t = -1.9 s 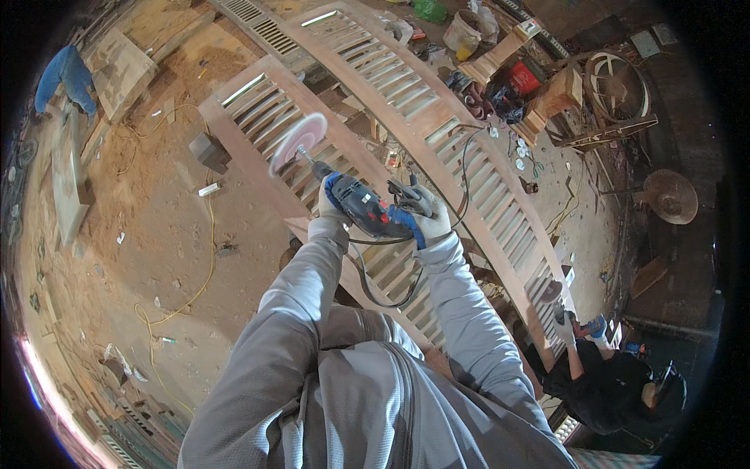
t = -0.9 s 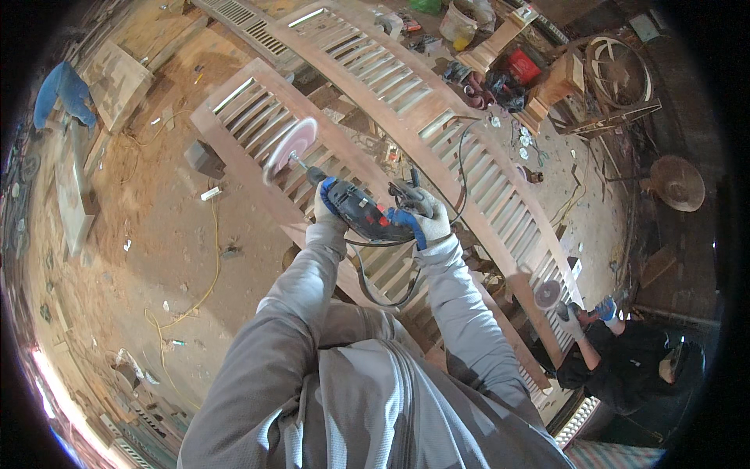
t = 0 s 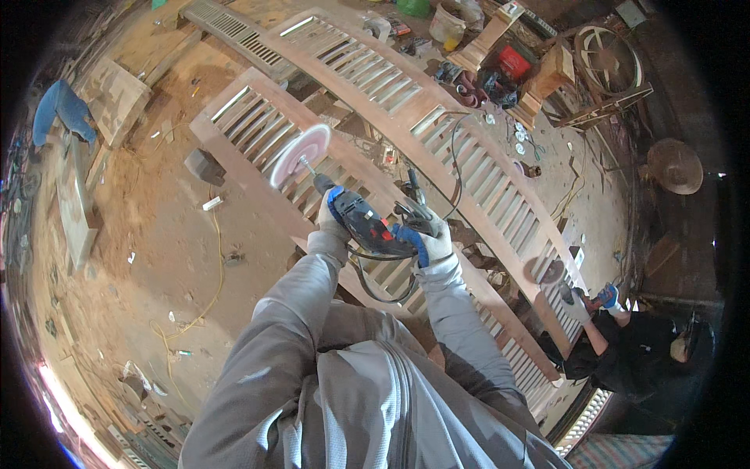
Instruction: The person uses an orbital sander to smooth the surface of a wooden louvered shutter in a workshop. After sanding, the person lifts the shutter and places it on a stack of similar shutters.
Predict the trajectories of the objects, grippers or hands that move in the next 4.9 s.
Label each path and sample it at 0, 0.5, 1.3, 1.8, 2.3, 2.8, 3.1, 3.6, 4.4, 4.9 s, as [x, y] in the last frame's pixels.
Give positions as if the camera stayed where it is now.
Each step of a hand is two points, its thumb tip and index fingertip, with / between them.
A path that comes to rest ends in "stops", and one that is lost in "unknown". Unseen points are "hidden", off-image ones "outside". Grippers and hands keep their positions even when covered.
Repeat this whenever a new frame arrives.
corded drill sander with pink sanding disc: [356, 216] [358, 213] [362, 192] [353, 215] [348, 218] [353, 216] [356, 208] [361, 207] [371, 222] [370, 227]
left hand: [332, 190]/[337, 197] [332, 184]/[339, 190] [330, 168]/[341, 169] [328, 187]/[337, 193] [325, 189]/[333, 197] [328, 186]/[333, 190] [325, 182]/[333, 183] [328, 185]/[335, 186] [341, 197]/[350, 201] [342, 197]/[350, 204]
right hand: [400, 232]/[404, 211] [397, 213]/[399, 194] [411, 193]/[407, 164] [388, 224]/[392, 211] [382, 237]/[385, 222] [393, 232]/[398, 206] [405, 215]/[406, 192] [410, 211]/[406, 181] [422, 233]/[423, 215] [416, 228]/[418, 215]

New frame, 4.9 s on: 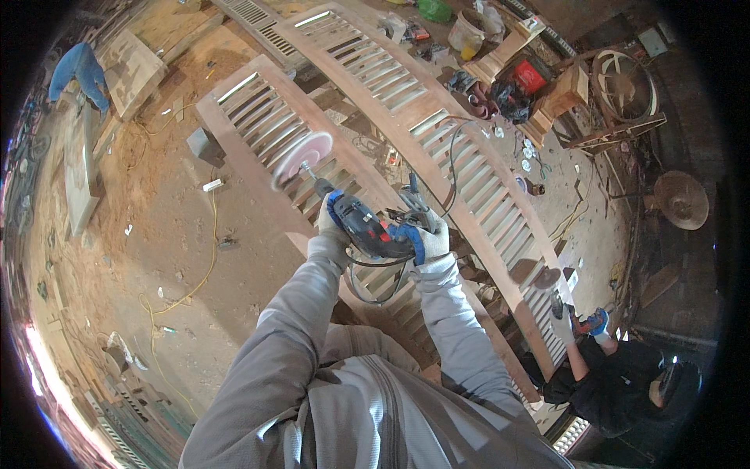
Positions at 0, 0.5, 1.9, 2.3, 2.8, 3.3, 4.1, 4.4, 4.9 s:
corded drill sander with pink sanding disc: [356, 222] [351, 222] [354, 212] [360, 213] [368, 235] [372, 229] [373, 225] [373, 233] [374, 232]
left hand: [333, 191]/[340, 197] [326, 193]/[334, 199] [326, 187]/[335, 191] [327, 189]/[336, 191] [338, 206]/[346, 209] [347, 197]/[353, 201] [341, 200]/[349, 203] [339, 207]/[349, 209] [343, 200]/[352, 205]
right hand: [400, 227]/[404, 214] [396, 239]/[402, 220] [398, 218]/[396, 204] [411, 214]/[406, 192] [417, 249]/[419, 236] [418, 242]/[420, 224] [422, 227]/[417, 197] [426, 233]/[423, 211] [421, 243]/[422, 220]

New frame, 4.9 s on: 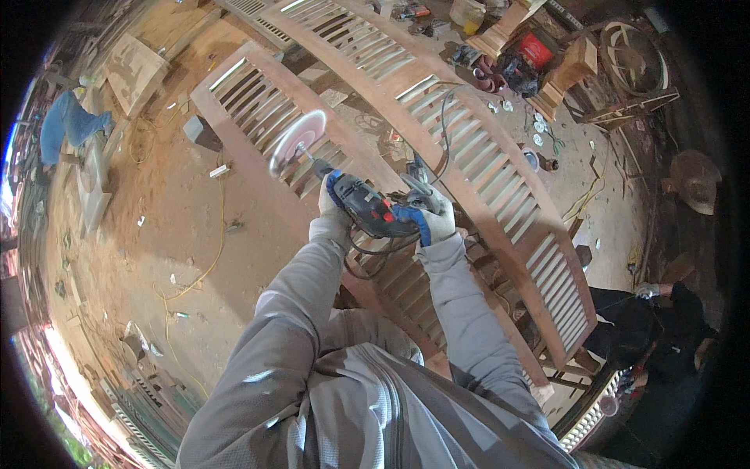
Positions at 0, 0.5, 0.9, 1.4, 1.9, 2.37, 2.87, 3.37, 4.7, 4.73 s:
corded drill sander with pink sanding disc: [360, 200] [370, 212] [364, 215] [360, 224] [362, 217] [358, 220] [379, 229] stops
left hand: [331, 171]/[340, 176] [345, 179]/[353, 184] [338, 184]/[343, 193] [335, 195]/[344, 199] [346, 180]/[353, 189] [340, 188]/[346, 197] [353, 195]/[362, 203] [350, 198]/[359, 202] stops
right hand: [404, 209]/[405, 185] [413, 232]/[417, 209] [404, 224]/[406, 206] [406, 239]/[407, 215] [395, 251]/[404, 227] [400, 246]/[402, 226] [420, 250]/[425, 231] [421, 242]/[423, 219] [408, 254]/[413, 232] [411, 253]/[415, 232]

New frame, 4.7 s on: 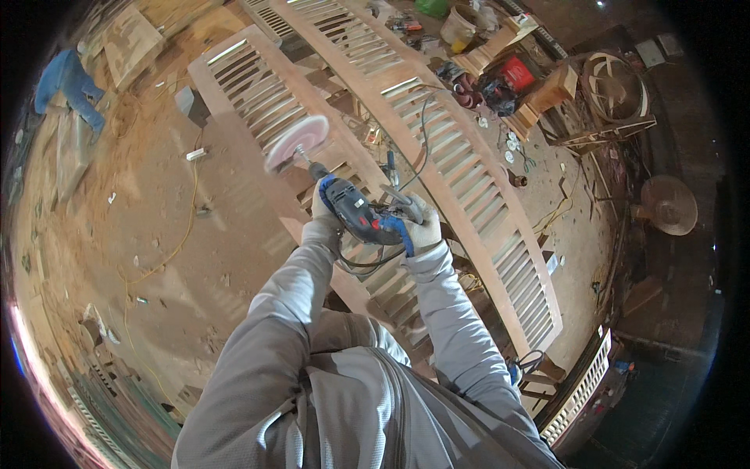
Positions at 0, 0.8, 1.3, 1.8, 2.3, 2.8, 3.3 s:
corded drill sander with pink sanding disc: [349, 205] [362, 204] [301, 231] [226, 230] [324, 224] [383, 224] [331, 212]
left hand: [327, 176]/[335, 183] [337, 172]/[346, 181] [273, 195]/[285, 201] [188, 214]/[209, 209] [288, 184]/[299, 184] [349, 188]/[359, 191] [294, 183]/[306, 184]
right hand: [385, 221]/[390, 202] [402, 229]/[410, 212] [374, 257]/[374, 235] [427, 214]/[422, 202] [434, 277]/[429, 174] [465, 265]/[479, 221] [605, 225]/[601, 219]

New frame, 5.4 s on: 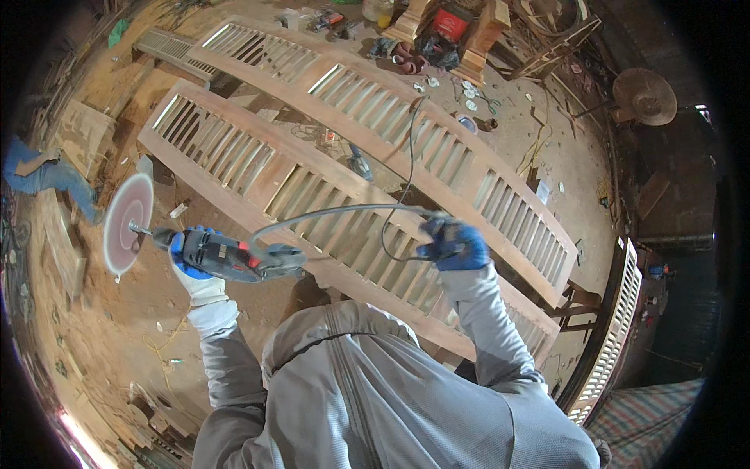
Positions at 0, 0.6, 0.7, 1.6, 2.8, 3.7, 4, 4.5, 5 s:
corded drill sander with pink sanding disc: [217, 254] [285, 255] [301, 255] [338, 228] [347, 215] [343, 222] [345, 219] [351, 227] [354, 220]
left hand: [177, 236]/[191, 246] [247, 226]/[255, 224] [258, 224]/[267, 222] [317, 202]/[324, 210] [308, 198]/[319, 197] [308, 203]/[317, 203] [310, 200]/[319, 200] [318, 208]/[324, 208] [325, 194]/[334, 196]
right hand: [451, 228]/[442, 224] [429, 276]/[427, 214] [396, 303]/[394, 237] [391, 243]/[390, 221] [398, 192]/[390, 179] [400, 196]/[393, 184] [402, 189]/[393, 179] [410, 206]/[399, 192] [416, 211]/[408, 194]

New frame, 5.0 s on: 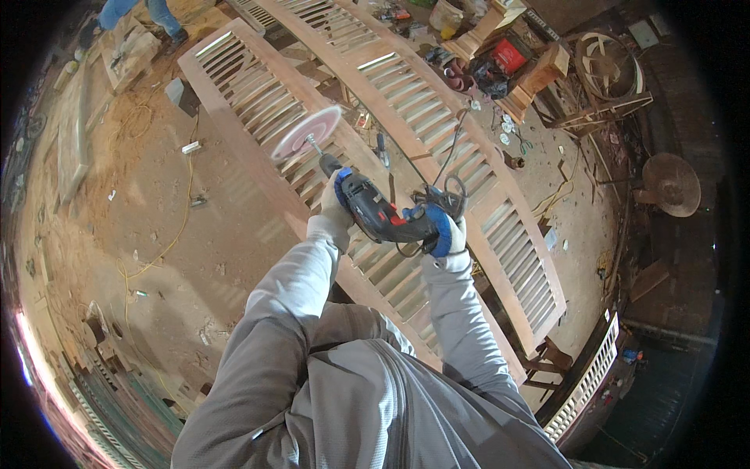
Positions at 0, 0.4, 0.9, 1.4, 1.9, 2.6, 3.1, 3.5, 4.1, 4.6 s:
corded drill sander with pink sanding disc: [366, 202] [369, 218] [366, 220] [366, 205] [367, 217] [369, 206] [375, 218] [378, 237] [381, 230] [376, 234]
left hand: [344, 169]/[353, 173] [346, 184]/[354, 189] [335, 189]/[346, 193] [334, 181]/[344, 183] [339, 185]/[348, 189] [335, 180]/[346, 182] [344, 186]/[354, 188] [348, 200]/[358, 206] stops
right hand: [432, 210]/[429, 192] [420, 238]/[422, 212] [417, 230]/[417, 200] [426, 202]/[418, 180] [419, 225]/[416, 203] [426, 201]/[418, 174] [426, 227]/[423, 207] [432, 254]/[430, 229] [429, 240]/[431, 206] [427, 243]/[433, 213]

